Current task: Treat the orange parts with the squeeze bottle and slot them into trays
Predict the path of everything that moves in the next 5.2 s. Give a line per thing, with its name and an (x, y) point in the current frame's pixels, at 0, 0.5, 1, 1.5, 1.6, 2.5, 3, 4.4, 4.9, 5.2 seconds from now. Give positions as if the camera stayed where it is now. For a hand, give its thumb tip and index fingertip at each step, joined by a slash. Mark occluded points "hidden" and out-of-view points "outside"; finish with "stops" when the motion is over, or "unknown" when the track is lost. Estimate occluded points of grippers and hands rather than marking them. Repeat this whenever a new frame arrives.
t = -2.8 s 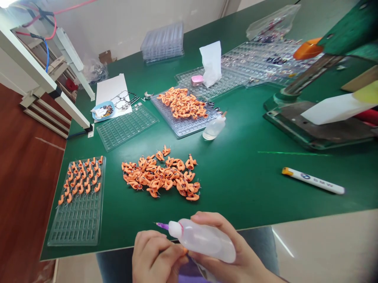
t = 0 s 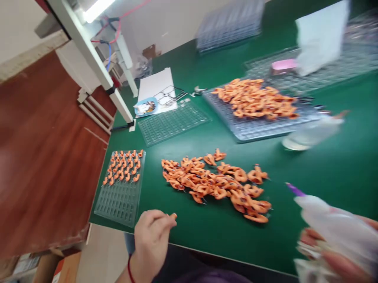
squeeze bottle with purple nozzle: hidden hidden hidden (356, 233) outside outside outside (355, 219) (274, 234) (281, 243)
crumpled white wiping cloth: hidden hidden hidden (318, 252) (340, 256) outside outside (342, 247) (253, 239) (257, 247)
curved orange plastic part: (172, 217) (112, 184) (117, 179) stops
curved orange plastic part: hidden hidden hidden hidden hidden hidden hidden (236, 205) (235, 237) (242, 246)
heap of orange plastic parts: (213, 182) (213, 182) (213, 182) (213, 182) (213, 173) (202, 163) (186, 163) (195, 171) stops
left hand: (165, 217)/(172, 219) (112, 189)/(115, 188) (147, 199)/(144, 199) (250, 233)/(258, 225) (226, 202)/(237, 195) (229, 201)/(238, 200) (268, 166)/(255, 157) (231, 203)/(234, 209) (250, 250)/(230, 237) (246, 252)/(237, 248)

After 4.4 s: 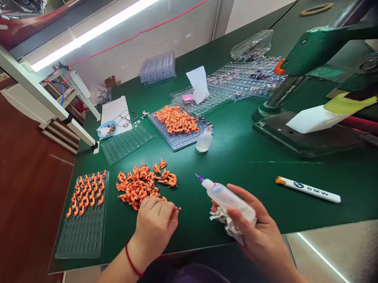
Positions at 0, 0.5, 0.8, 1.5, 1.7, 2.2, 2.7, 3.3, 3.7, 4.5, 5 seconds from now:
squeeze bottle with purple nozzle: (228, 200) (193, 226) (194, 231) (195, 239) (196, 239) (201, 229) (194, 246) (193, 245) (192, 244) (196, 225) (187, 231)
crumpled white wiping cloth: (227, 222) (183, 235) (182, 241) (185, 253) (187, 253) (198, 252) hidden hidden hidden (196, 253) (188, 262)
curved orange plastic part: (176, 209) (174, 238) (176, 243) (178, 253) (179, 253) (166, 239) (153, 229) (154, 228) (154, 229) (159, 237) (174, 252)
left hand: (173, 209)/(176, 213) (183, 246)/(174, 239) (178, 247)/(178, 247) (177, 253)/(180, 257) (180, 255)/(181, 257) (165, 241)/(166, 242) (149, 237)/(155, 230) (149, 239)/(155, 231) (150, 238)/(155, 230) (152, 241)/(156, 233) (167, 257)/(171, 250)
right hand: (223, 205)/(224, 188) (185, 240)/(189, 213) (186, 243)/(190, 216) (192, 251)/(190, 224) (194, 252)/(191, 226) (197, 245)/(195, 217) (189, 250)/(183, 231) (189, 250)/(182, 230) (188, 245)/(182, 230) (187, 233)/(187, 213) (180, 246)/(183, 217)

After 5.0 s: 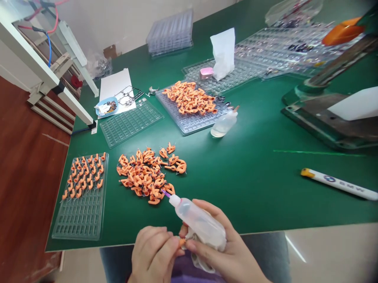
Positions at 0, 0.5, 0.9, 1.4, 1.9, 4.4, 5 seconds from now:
squeeze bottle with purple nozzle: (198, 222) (201, 225) (201, 229) (200, 235) (213, 219) (223, 203) (225, 202)
crumpled white wiping cloth: (200, 255) (201, 260) (203, 264) (207, 268) (207, 253) (218, 230) (219, 230)
curved orange plastic part: (182, 242) (183, 244) (184, 246) (186, 252) (182, 244) (87, 194) (87, 194)
left hand: (174, 248)/(178, 240) (178, 248)/(181, 243) (180, 249)/(182, 245) (181, 255)/(186, 249) (174, 245)/(180, 242) (148, 207)/(149, 207) (150, 207)/(153, 205)
right hand: (191, 238)/(192, 205) (192, 241)/(194, 210) (192, 244)/(192, 215) (194, 247)/(190, 220) (205, 233)/(204, 202) (207, 209)/(215, 190) (209, 208)/(216, 190)

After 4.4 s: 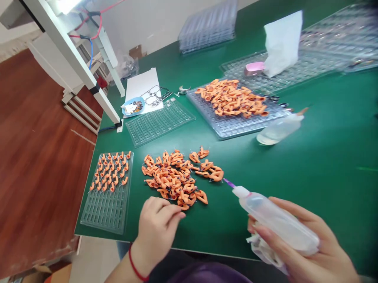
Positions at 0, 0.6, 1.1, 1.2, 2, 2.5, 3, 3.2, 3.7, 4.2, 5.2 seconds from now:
squeeze bottle with purple nozzle: (275, 220) (279, 218) (277, 220) (277, 220) (252, 242) (235, 251) (231, 246) (230, 244) (231, 244) (236, 231) (248, 237)
crumpled white wiping cloth: (266, 250) (268, 250) (267, 251) (268, 252) (260, 275) hidden hidden hidden hidden (222, 244) (241, 262)
curved orange plastic part: hidden hidden hidden hidden hidden (176, 218) (175, 216) (175, 216) (175, 216) (197, 237) (213, 247)
curved orange plastic part: (183, 208) (184, 204) (185, 208) (181, 205) (174, 207) stops
left hand: (177, 208)/(177, 209) (177, 208)/(181, 207) (175, 207)/(180, 210) (172, 205)/(178, 209) (164, 216)/(170, 211) (167, 224)/(176, 218) (167, 223)/(177, 219) (166, 223)/(176, 219) (167, 222)/(175, 218) (199, 238)/(196, 240) (216, 252)/(215, 249)
right hand: (251, 223)/(262, 203) (256, 222)/(266, 203) (254, 222)/(264, 203) (253, 222)/(262, 204) (244, 245)/(234, 222) (224, 252)/(218, 231) (221, 247)/(216, 227) (222, 245)/(216, 226) (224, 245)/(216, 227) (228, 249)/(232, 216) (239, 251)/(242, 221)

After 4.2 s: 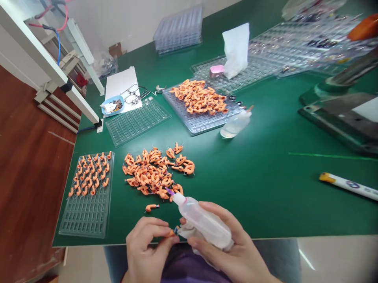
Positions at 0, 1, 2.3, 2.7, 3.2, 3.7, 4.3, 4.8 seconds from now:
squeeze bottle with purple nozzle: (203, 221) (212, 225) (215, 232) (214, 236) (213, 237) (212, 237) (213, 238) (213, 240)
crumpled white wiping cloth: (192, 236) (207, 250) hidden hidden hidden hidden hidden hidden
curved orange plastic part: (172, 233) (186, 241) (189, 243) (189, 243) (190, 245) (190, 246) (191, 249) (191, 251)
left hand: (174, 232)/(171, 235) (188, 244)/(187, 241) (180, 243)/(187, 243) (178, 243)/(185, 241) (181, 244)/(186, 243) (182, 246)/(186, 244) (181, 250)/(186, 247) (184, 253)/(187, 250)
right hand: (197, 239)/(200, 208) (205, 240)/(207, 211) (203, 240)/(207, 219) (206, 240)/(205, 223) (208, 241)/(202, 224) (206, 240)/(202, 223) (202, 243)/(202, 223) (201, 245)/(200, 223)

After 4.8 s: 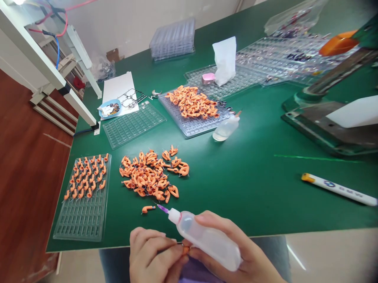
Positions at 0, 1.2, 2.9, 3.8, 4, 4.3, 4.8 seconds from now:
squeeze bottle with purple nozzle: (207, 239) (212, 229) hidden hidden hidden (226, 209) (205, 234)
crumpled white wiping cloth: hidden (204, 253) hidden hidden hidden (222, 231) hidden
curved orange plastic part: (185, 249) (187, 250) (127, 212) (96, 197) (97, 194) stops
curved orange plastic part: (148, 208) (148, 208) (148, 208) (148, 208) (148, 208) (150, 214) (156, 217)
left hand: (179, 253)/(182, 250) (177, 249)/(184, 248) (128, 214)/(126, 216) (100, 201)/(104, 199) (133, 204)/(137, 205) (148, 214)/(152, 213) (149, 221)/(154, 218)
right hand: (195, 245)/(194, 222) (199, 242)/(197, 212) unknown

